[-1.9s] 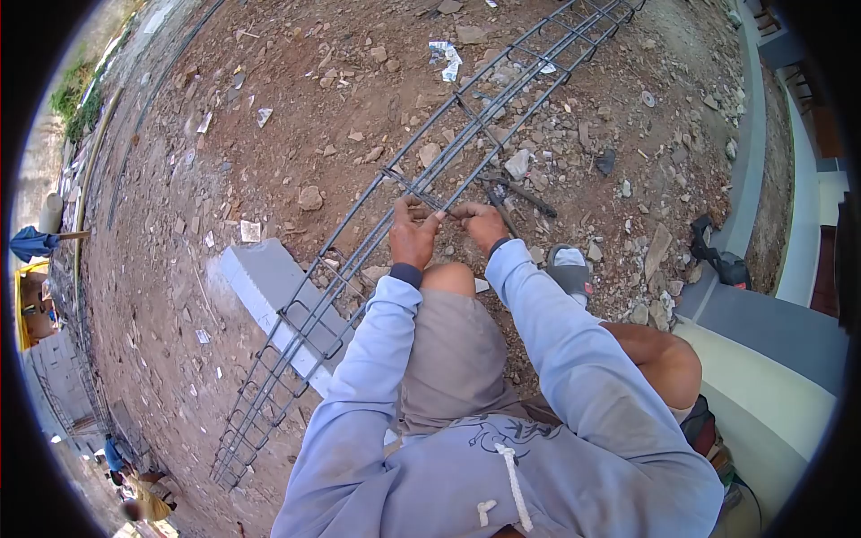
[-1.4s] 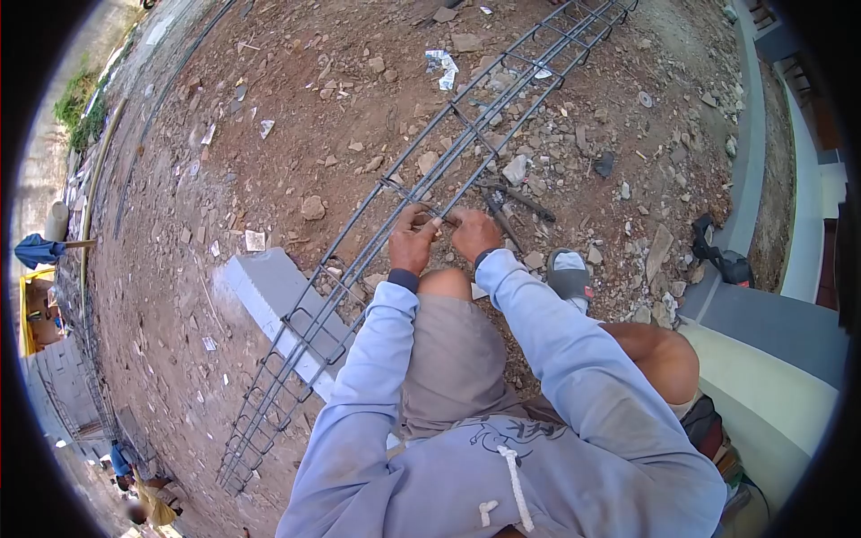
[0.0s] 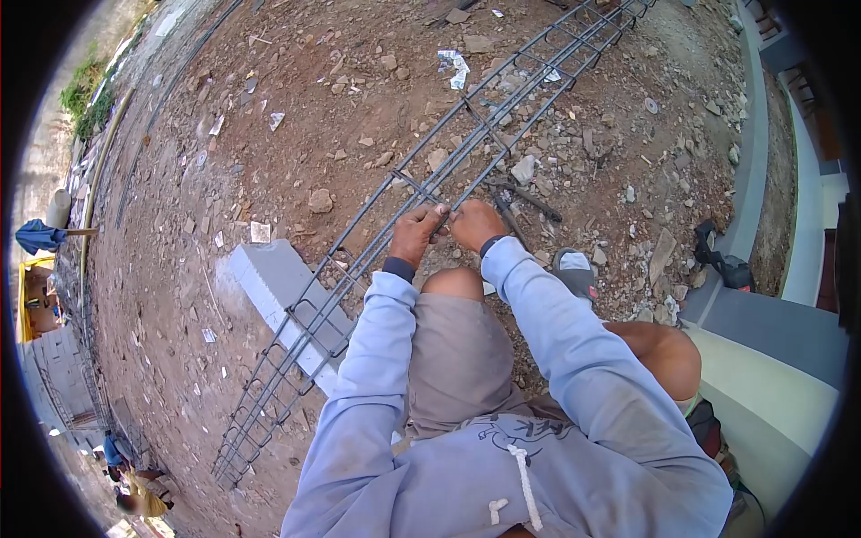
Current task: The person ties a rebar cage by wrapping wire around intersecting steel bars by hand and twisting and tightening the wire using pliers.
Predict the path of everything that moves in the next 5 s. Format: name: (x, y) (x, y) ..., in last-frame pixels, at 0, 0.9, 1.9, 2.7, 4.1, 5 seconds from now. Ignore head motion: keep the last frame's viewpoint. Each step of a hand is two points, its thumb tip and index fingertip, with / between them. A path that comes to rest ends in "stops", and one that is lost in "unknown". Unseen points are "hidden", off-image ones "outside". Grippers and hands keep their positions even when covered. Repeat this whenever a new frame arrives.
left hand: (440, 208)/(448, 212) (450, 224)/(438, 215) (435, 214)/(432, 204) (434, 210)/(428, 201) (434, 220)/(418, 205) (443, 237)/(446, 212)
right hand: (455, 219)/(463, 218) (454, 214)/(464, 216) (452, 212)/(458, 220) (454, 212)/(462, 218) (452, 216)/(462, 220) (475, 237)/(476, 234)

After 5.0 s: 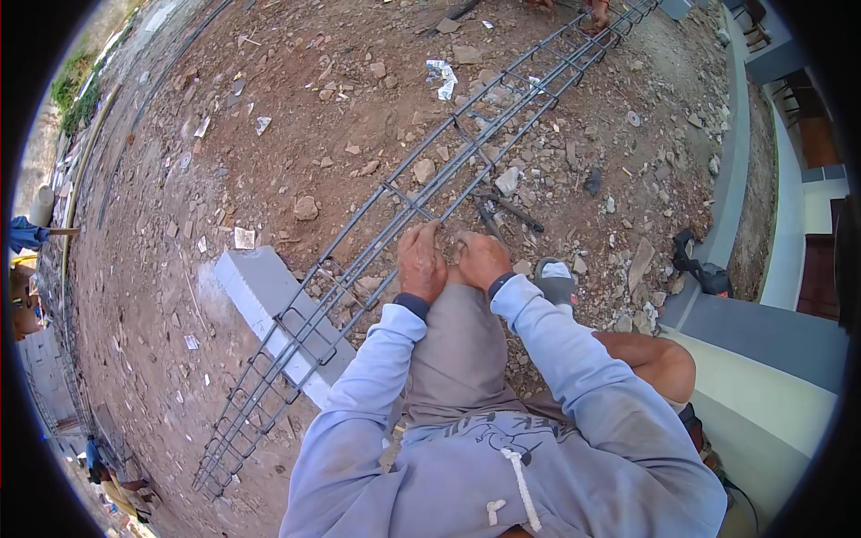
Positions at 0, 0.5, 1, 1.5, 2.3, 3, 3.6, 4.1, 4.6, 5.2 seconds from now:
dark metal pliers: (502, 213) (502, 213) (502, 213) (503, 213) (534, 203) (493, 245) (472, 237) (478, 242) (476, 245) (492, 283)
left hand: (432, 249)/(435, 224) (419, 236)/(405, 201) (419, 242)/(411, 209) (427, 235)/(421, 213) (432, 226)/(419, 210) (458, 242)/(451, 230) (448, 241)/(447, 232) (450, 240)/(453, 233) (451, 241)/(455, 236) (453, 236)/(455, 241)
right hand: (462, 248)/(463, 245) (434, 262)/(440, 258) (463, 234)/(467, 230) (506, 231)/(515, 221) (563, 241)/(568, 241) (501, 271)/(505, 264) (499, 261)/(486, 215) (498, 266)/(485, 217) (495, 265)/(484, 224) (480, 278)/(488, 289)

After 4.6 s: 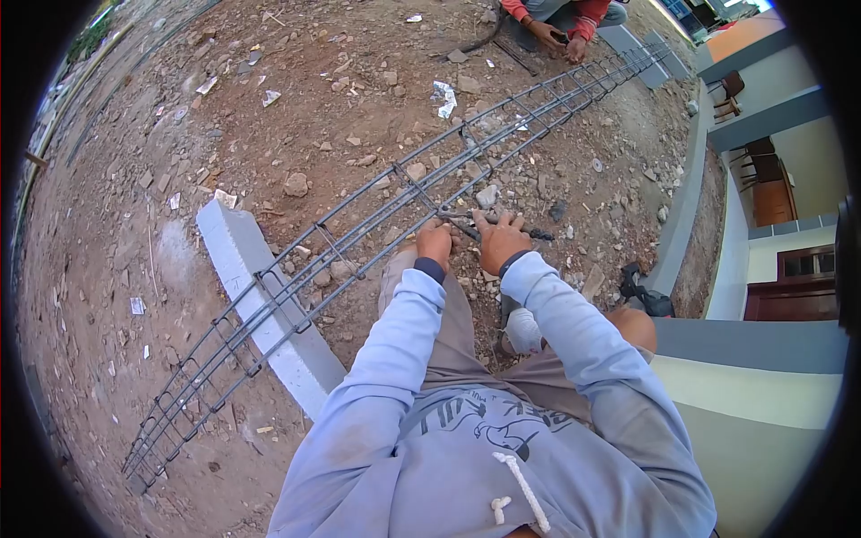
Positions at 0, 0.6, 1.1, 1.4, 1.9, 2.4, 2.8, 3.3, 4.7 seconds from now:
dark metal pliers: (478, 225) (485, 262) (481, 262) (488, 255) (492, 258) (485, 252) (496, 251) (492, 236) (482, 249)
left hand: (447, 226)/(451, 222) (453, 219)/(451, 226) (463, 208)/(473, 213) (460, 206)/(467, 220) (462, 210)/(474, 222) (458, 211)/(470, 221) (463, 214)/(477, 215) (463, 199)/(474, 210) (456, 210)/(470, 222)
right hand: (489, 246)/(483, 212) (474, 258)/(478, 269) (468, 254)/(469, 267) (510, 260)/(525, 235) (491, 254)/(492, 279) (492, 267)/(507, 255) (490, 265)/(501, 278) (508, 243)/(521, 231) (489, 264)/(497, 269)

